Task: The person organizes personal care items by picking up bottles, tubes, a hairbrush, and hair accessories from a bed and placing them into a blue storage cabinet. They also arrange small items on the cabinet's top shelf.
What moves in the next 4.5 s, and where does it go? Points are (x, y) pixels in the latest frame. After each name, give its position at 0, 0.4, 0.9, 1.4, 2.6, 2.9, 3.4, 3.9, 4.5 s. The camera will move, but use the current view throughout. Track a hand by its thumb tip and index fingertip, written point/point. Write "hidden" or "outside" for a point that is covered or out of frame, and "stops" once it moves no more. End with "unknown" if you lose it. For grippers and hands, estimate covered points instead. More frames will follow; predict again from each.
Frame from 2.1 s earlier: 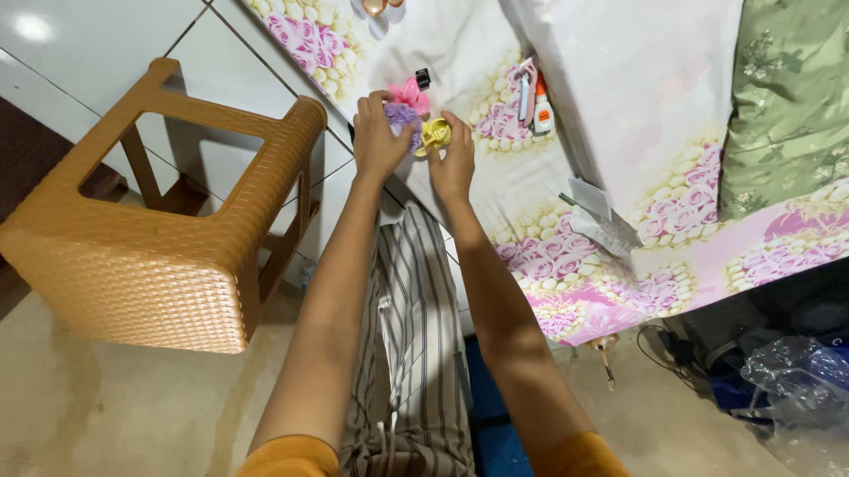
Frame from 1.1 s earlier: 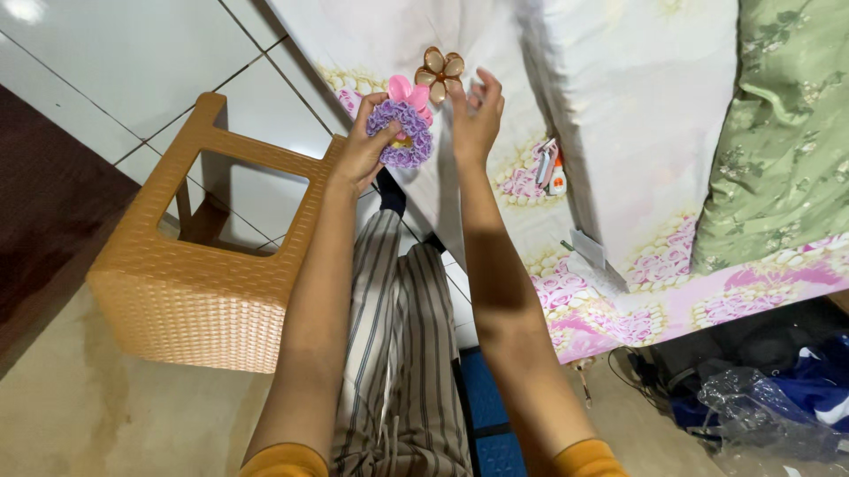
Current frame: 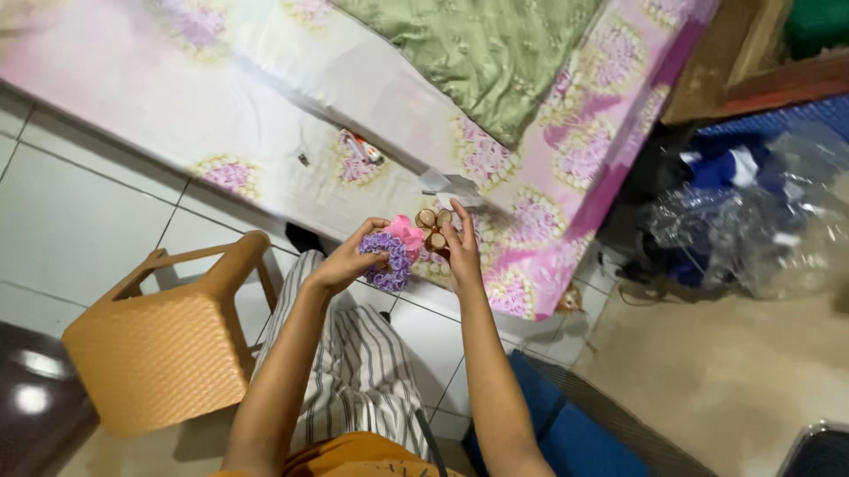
purple scrunchie: (386, 261) (597, 431) outside outside outside outside outside outside outside
pink flower hair clip: (406, 235) (636, 426) outside outside outside outside outside outside outside
yellow flower hair clip: (391, 344) outside outside outside outside outside outside outside outside
brown flower hair clip: (434, 228) (651, 444) outside outside outside outside outside outside outside
left hand: (389, 255)/(393, 228) (609, 431)/(626, 407) outside outside outside outside outside outside outside
right hand: (446, 221)/(451, 203) outside/(683, 442) outside outside outside outside outside outside outside

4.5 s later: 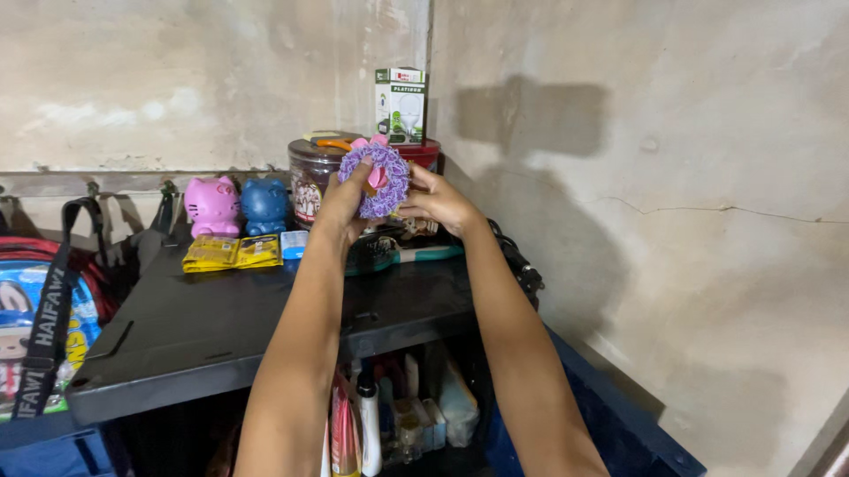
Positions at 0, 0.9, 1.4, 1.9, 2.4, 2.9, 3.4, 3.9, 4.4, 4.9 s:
pink flower hair clip: (371, 144) (377, 176) (379, 182) (378, 182) (378, 183) (380, 184) (380, 185) (380, 185) (375, 182) (440, 161)
yellow flower hair clip: (412, 202) (418, 204) (417, 200) (415, 183) (418, 189) (417, 201) (418, 198) (417, 203) (404, 204) (404, 204)
left hand: (367, 158)/(370, 160) (365, 158)/(354, 171) (367, 161)/(353, 173) (368, 161)/(353, 174) (367, 161)/(351, 175) (368, 162)/(353, 174) (369, 164)/(355, 176) (368, 165)/(357, 178) (361, 164)/(367, 181) (367, 171)/(372, 182)
right hand: (403, 195)/(394, 166) (429, 196)/(442, 200) (426, 220)/(434, 202) (429, 171)/(426, 163) (423, 182)/(438, 177) (426, 182)/(431, 200) (411, 201)/(429, 192) (410, 199)/(432, 186) (397, 201)/(386, 151) (438, 168)/(442, 145)

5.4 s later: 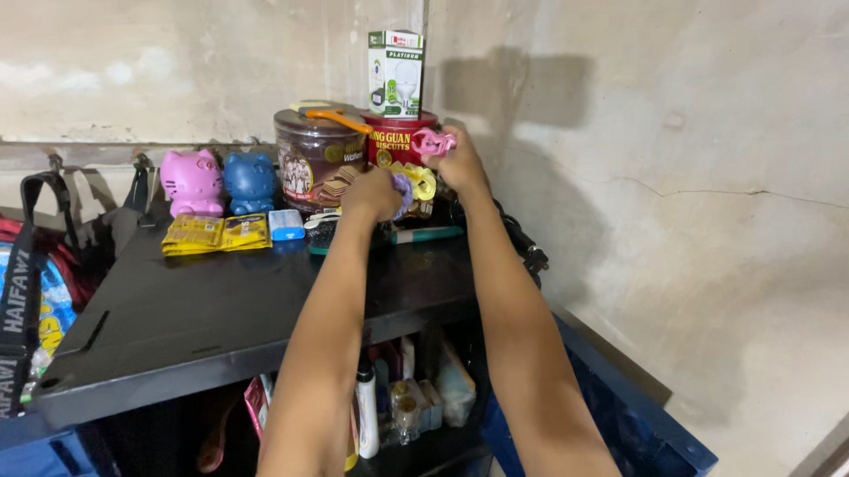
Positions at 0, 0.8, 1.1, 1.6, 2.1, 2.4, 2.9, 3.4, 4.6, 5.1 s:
purple scrunchie: (401, 195) (387, 187) (378, 179) (368, 179) (360, 166) (370, 181) (376, 209) (371, 188) (375, 226) (375, 226)
pink flower hair clip: (432, 143) (413, 156) stops
left hand: (391, 193)/(387, 180) (379, 179)/(371, 177) (370, 172)/(362, 166) (361, 171)/(348, 163) (365, 163)/(324, 155) (347, 165)/(305, 148) (364, 222)/(348, 187) (349, 249)/(349, 213) (373, 260)/(357, 215) (361, 256)/(334, 206)
right hand: (424, 158)/(441, 130) (415, 183)/(428, 134) (418, 189)/(416, 134) (432, 174)/(413, 136) (379, 167)/(386, 155) (388, 164)/(391, 157) (376, 217)/(368, 205) (384, 172)/(382, 163) (405, 152)/(400, 146) (389, 228)/(382, 218)

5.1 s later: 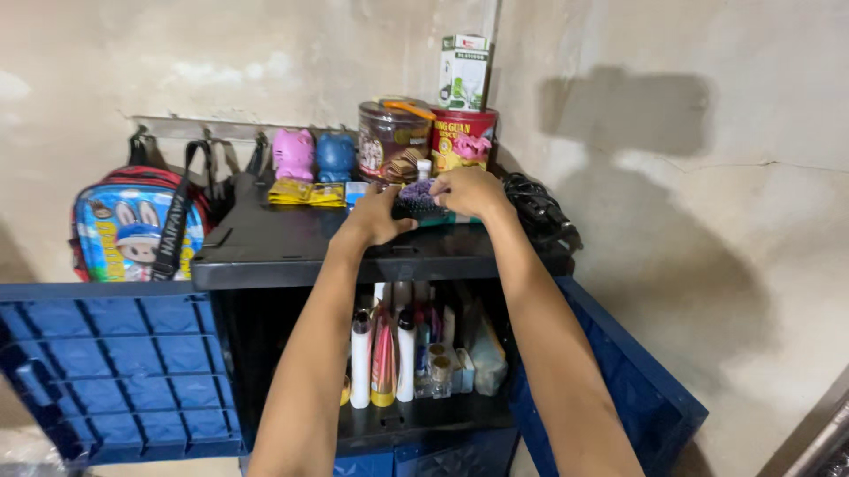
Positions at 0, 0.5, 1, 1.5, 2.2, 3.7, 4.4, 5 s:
left hand: (413, 224)/(396, 182) outside outside outside outside unknown
right hand: (438, 201)/(433, 193) (332, 427)/(320, 401) outside outside outside outside unknown

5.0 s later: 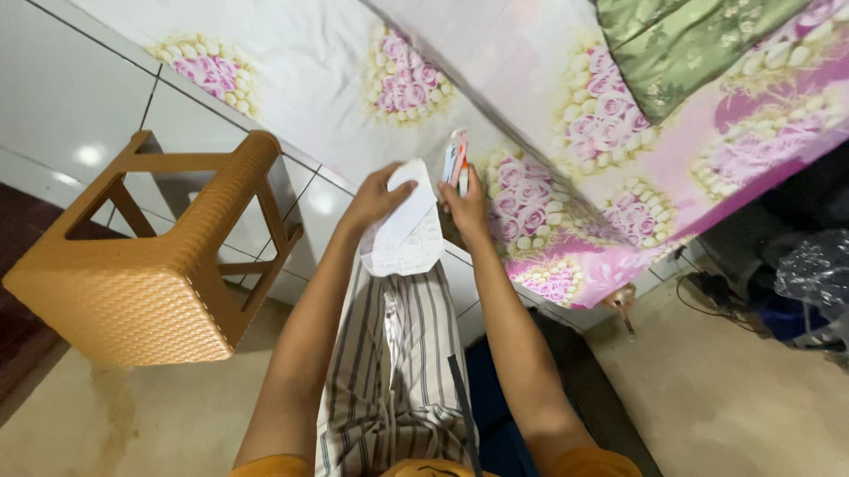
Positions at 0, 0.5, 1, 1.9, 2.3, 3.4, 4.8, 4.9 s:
white paper slips: (405, 223) (552, 461) outside outside outside outside outside outside
white glue bottle with orange cap: (463, 176) (599, 388) outside outside outside outside outside outside
pink razor: (455, 156) (620, 376) outside outside outside outside outside outside
left hand: (415, 185)/(412, 170) (614, 456)/(610, 420) outside outside outside outside outside outside
right hand: (439, 182)/(447, 172) (584, 413)/(606, 385) outside outside outside outside outside outside

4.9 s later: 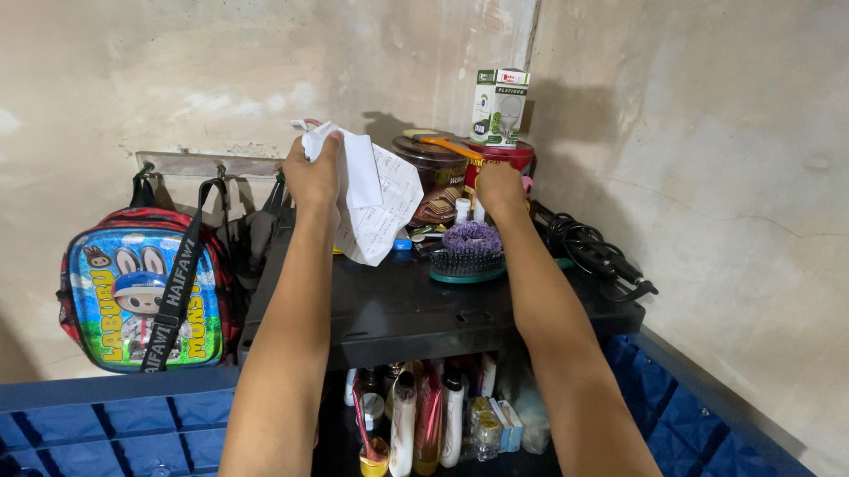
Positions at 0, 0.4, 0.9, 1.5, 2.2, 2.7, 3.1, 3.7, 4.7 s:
white paper slips: (373, 196) (386, 197) (395, 202) (387, 213) (395, 233) (375, 221) (383, 222) (384, 223) (409, 230)
pink razor: (306, 126) (327, 125) (342, 125) (343, 135) (394, 155) (442, 219) (445, 225) hidden hidden
left hand: (335, 135)/(332, 136) (354, 136)/(350, 137) (371, 141)/(364, 139) (375, 153)/(371, 150) (400, 178)/(391, 176) (358, 161)/(351, 162) (374, 164)/(369, 165) (375, 164)/(371, 166) (405, 176)/(404, 178)
right hand: (482, 184)/(487, 183) (482, 186)/(483, 188) (481, 190)/(481, 189) (482, 185)/(486, 189) (415, 190)/(405, 178) (453, 213)/(437, 207) (454, 219)/(445, 213) (449, 212)/(452, 211) (408, 192)/(397, 172)

